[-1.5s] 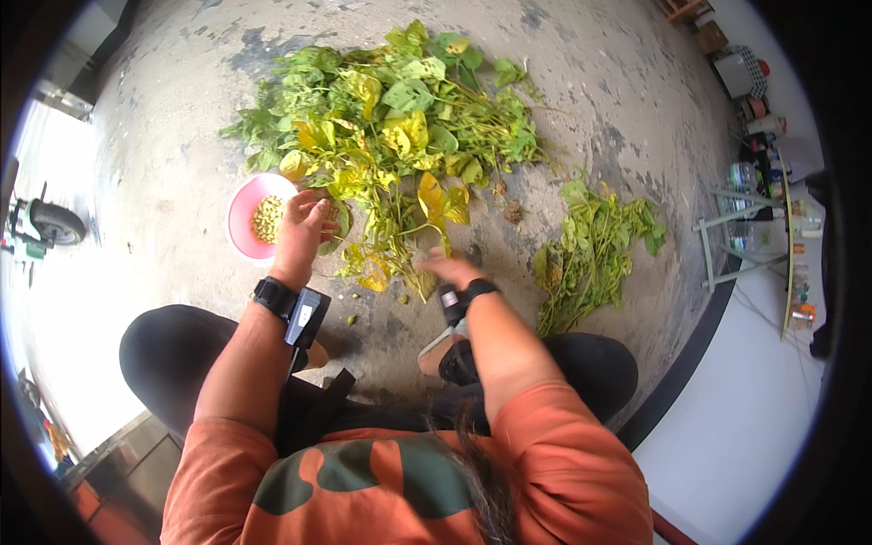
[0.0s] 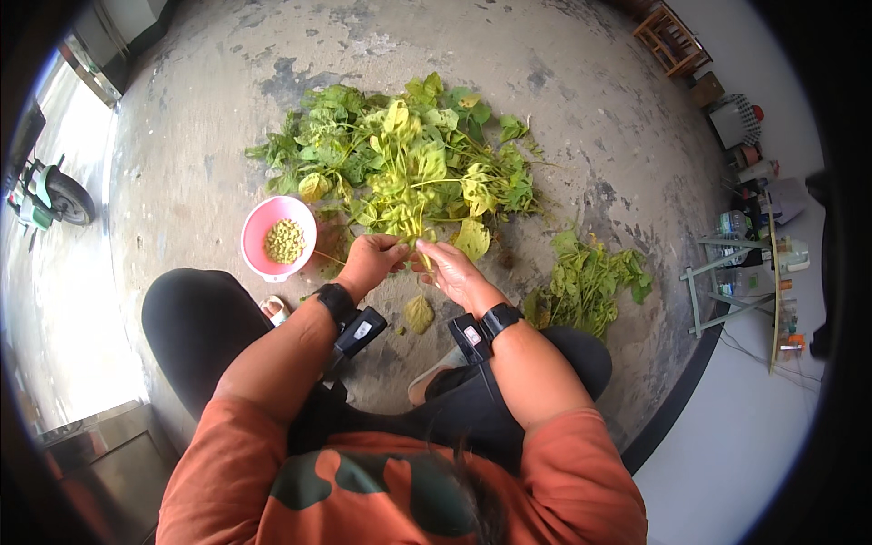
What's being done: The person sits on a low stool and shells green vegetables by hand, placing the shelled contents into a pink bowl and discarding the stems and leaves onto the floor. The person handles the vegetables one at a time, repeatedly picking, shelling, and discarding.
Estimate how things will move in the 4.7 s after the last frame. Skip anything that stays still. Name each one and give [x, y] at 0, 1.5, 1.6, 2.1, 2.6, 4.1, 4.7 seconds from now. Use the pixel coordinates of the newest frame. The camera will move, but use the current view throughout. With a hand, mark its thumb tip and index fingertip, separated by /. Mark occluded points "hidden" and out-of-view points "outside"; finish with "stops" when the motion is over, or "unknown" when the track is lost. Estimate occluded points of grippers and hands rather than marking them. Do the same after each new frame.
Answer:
leafy soybean stalk with pods: [413, 191] [406, 206] [406, 207] [409, 209] stops
left hand: [406, 248]/[409, 250] [398, 250]/[407, 259] [396, 251]/[405, 259] [396, 256]/[404, 265] [406, 258]/[410, 271] [409, 262]/[408, 263] [413, 265]/[406, 266]
right hand: [421, 241]/[418, 247] [415, 251]/[417, 258] [426, 246]/[427, 254] [418, 261]/[414, 261] [419, 258]/[416, 261] [425, 255]/[428, 265] [424, 257]/[426, 264]

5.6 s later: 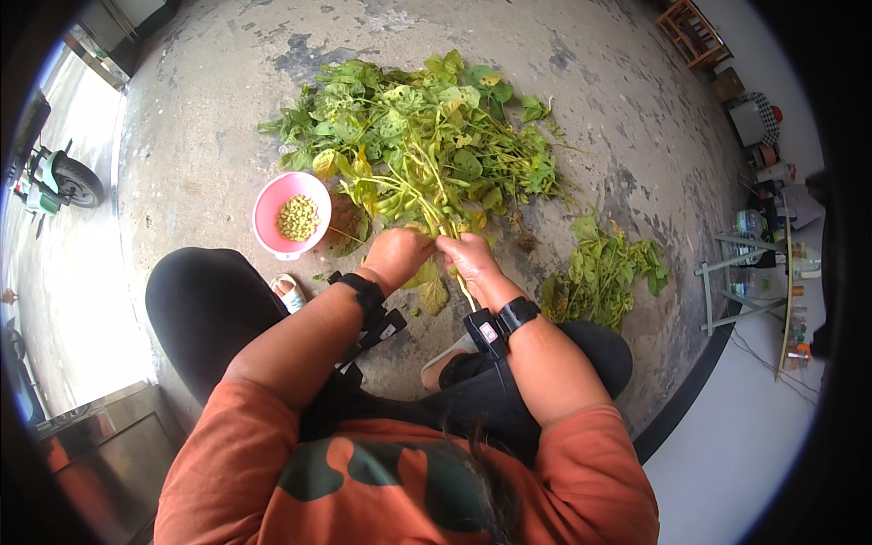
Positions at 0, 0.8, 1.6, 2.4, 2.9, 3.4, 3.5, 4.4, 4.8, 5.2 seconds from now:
leafy soybean stalk with pods: [422, 193] [426, 202] [420, 194] [427, 190] [419, 204] [413, 212] [413, 214] [419, 209] [426, 204] [425, 196]
right hand: [438, 239]/[440, 248] [453, 241]/[457, 248] [443, 242]/[440, 242] [453, 234]/[444, 240] [451, 236]/[453, 246] [448, 244]/[447, 253] [444, 252]/[443, 258] [441, 250]/[443, 257] [446, 246]/[447, 253] [448, 243]/[448, 249]

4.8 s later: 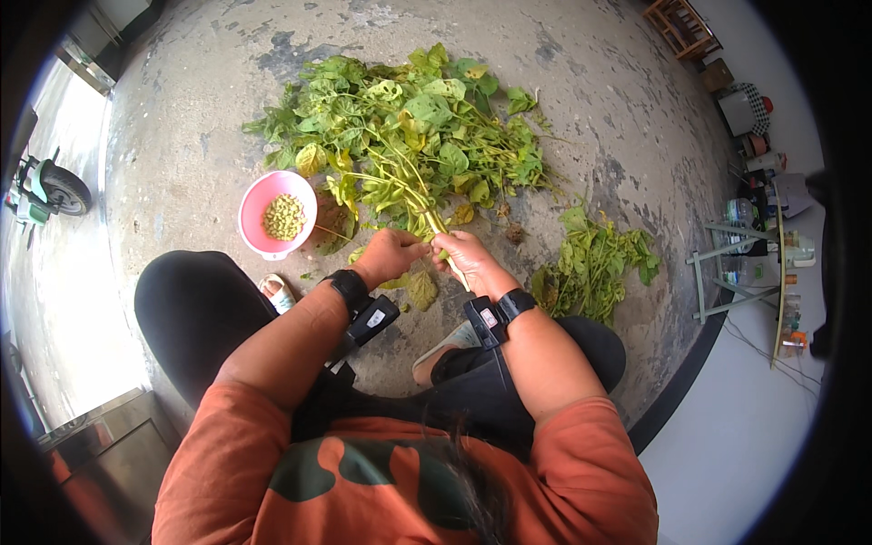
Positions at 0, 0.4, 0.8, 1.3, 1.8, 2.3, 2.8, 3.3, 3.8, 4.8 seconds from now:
leafy soybean stalk with pods: [411, 198] [410, 189] [402, 199] [389, 200] [384, 200] [399, 197] [404, 192] [385, 204] [403, 211] [409, 201]
left hand: [426, 246]/[422, 251] [420, 236]/[420, 250] [418, 238]/[421, 253] [413, 238]/[414, 258] [411, 240]/[412, 260] [413, 242]/[415, 254] [407, 223]/[407, 231] [399, 217]/[401, 227] [426, 245]/[416, 244] [423, 237]/[412, 245]
right hand: [433, 239]/[434, 246] [434, 237]/[435, 243] [425, 243]/[422, 241] [418, 247]/[415, 243] [413, 250]/[410, 248] [423, 236]/[421, 239] [436, 234]/[438, 242] [418, 256]/[426, 254] [422, 229]/[424, 243] [428, 227]/[429, 234]

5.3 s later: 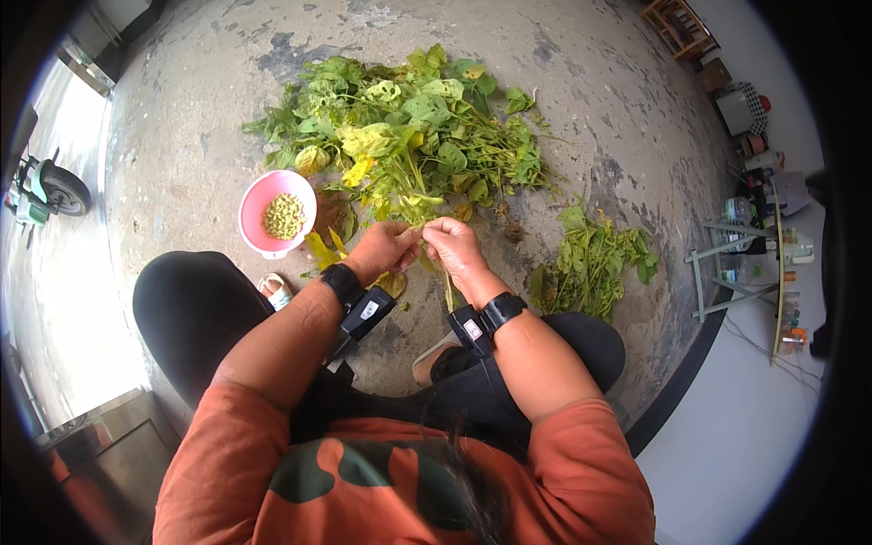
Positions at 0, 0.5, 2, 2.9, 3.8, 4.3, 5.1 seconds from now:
left hand: [419, 229]/[416, 247] [387, 217]/[397, 232] [418, 246]/[410, 241] [417, 235]/[420, 250] [412, 241]/[414, 253] [391, 228]/[400, 230] [406, 227]/[406, 233]
right hand: [424, 229]/[423, 232] [429, 230]/[430, 236] [423, 230]/[421, 236] [427, 230]/[427, 235] [417, 240]/[417, 243] [419, 237]/[419, 241] [412, 248]/[413, 252]

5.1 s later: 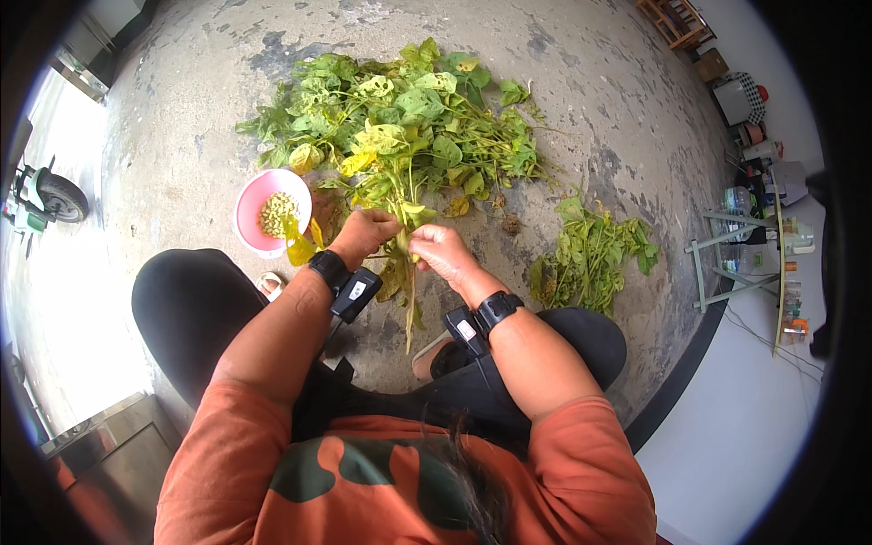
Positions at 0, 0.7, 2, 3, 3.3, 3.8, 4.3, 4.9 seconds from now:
left hand: [400, 221]/[400, 227] [414, 242]/[403, 241] [413, 237]/[403, 246] [406, 226]/[402, 242] [419, 240]/[401, 235] [409, 236]/[402, 235] [406, 231]/[400, 232] [394, 222]/[398, 234]
right hand: [407, 242]/[408, 246] [412, 226]/[410, 234] [418, 222]/[418, 229] [424, 222]/[424, 229] [423, 227]/[422, 234] [415, 229]/[412, 236] [414, 231]/[416, 240] [424, 221]/[426, 227]

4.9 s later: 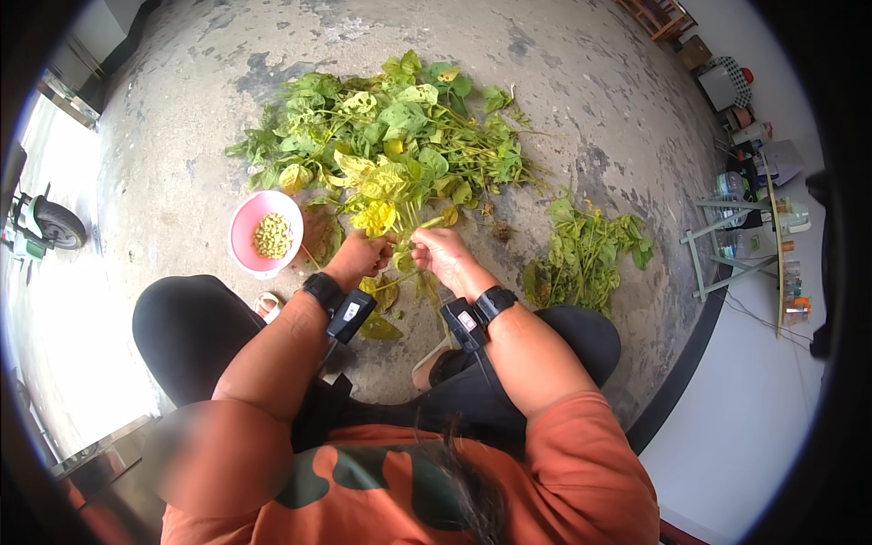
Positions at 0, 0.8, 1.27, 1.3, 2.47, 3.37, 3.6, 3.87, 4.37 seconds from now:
leafy soybean stalk with pods: [392, 211] [393, 210] [374, 207] [372, 210] [388, 206] [389, 201] [398, 181] [391, 180] [367, 189]
left hand: [384, 238]/[389, 248] [401, 248]/[387, 254] [400, 245]/[393, 249] [395, 243]/[390, 252] [346, 226]/[352, 221] [284, 179]/[287, 188] [366, 210]/[367, 212] [391, 240]/[381, 214] [366, 226]/[371, 211]
right hand: [413, 235]/[416, 241] [411, 236]/[411, 237] [401, 239]/[400, 238] [399, 241]/[398, 239] [407, 215]/[410, 218] [420, 205]/[422, 201] [423, 201]/[425, 206] [412, 205]/[404, 202] [437, 195]/[437, 196]

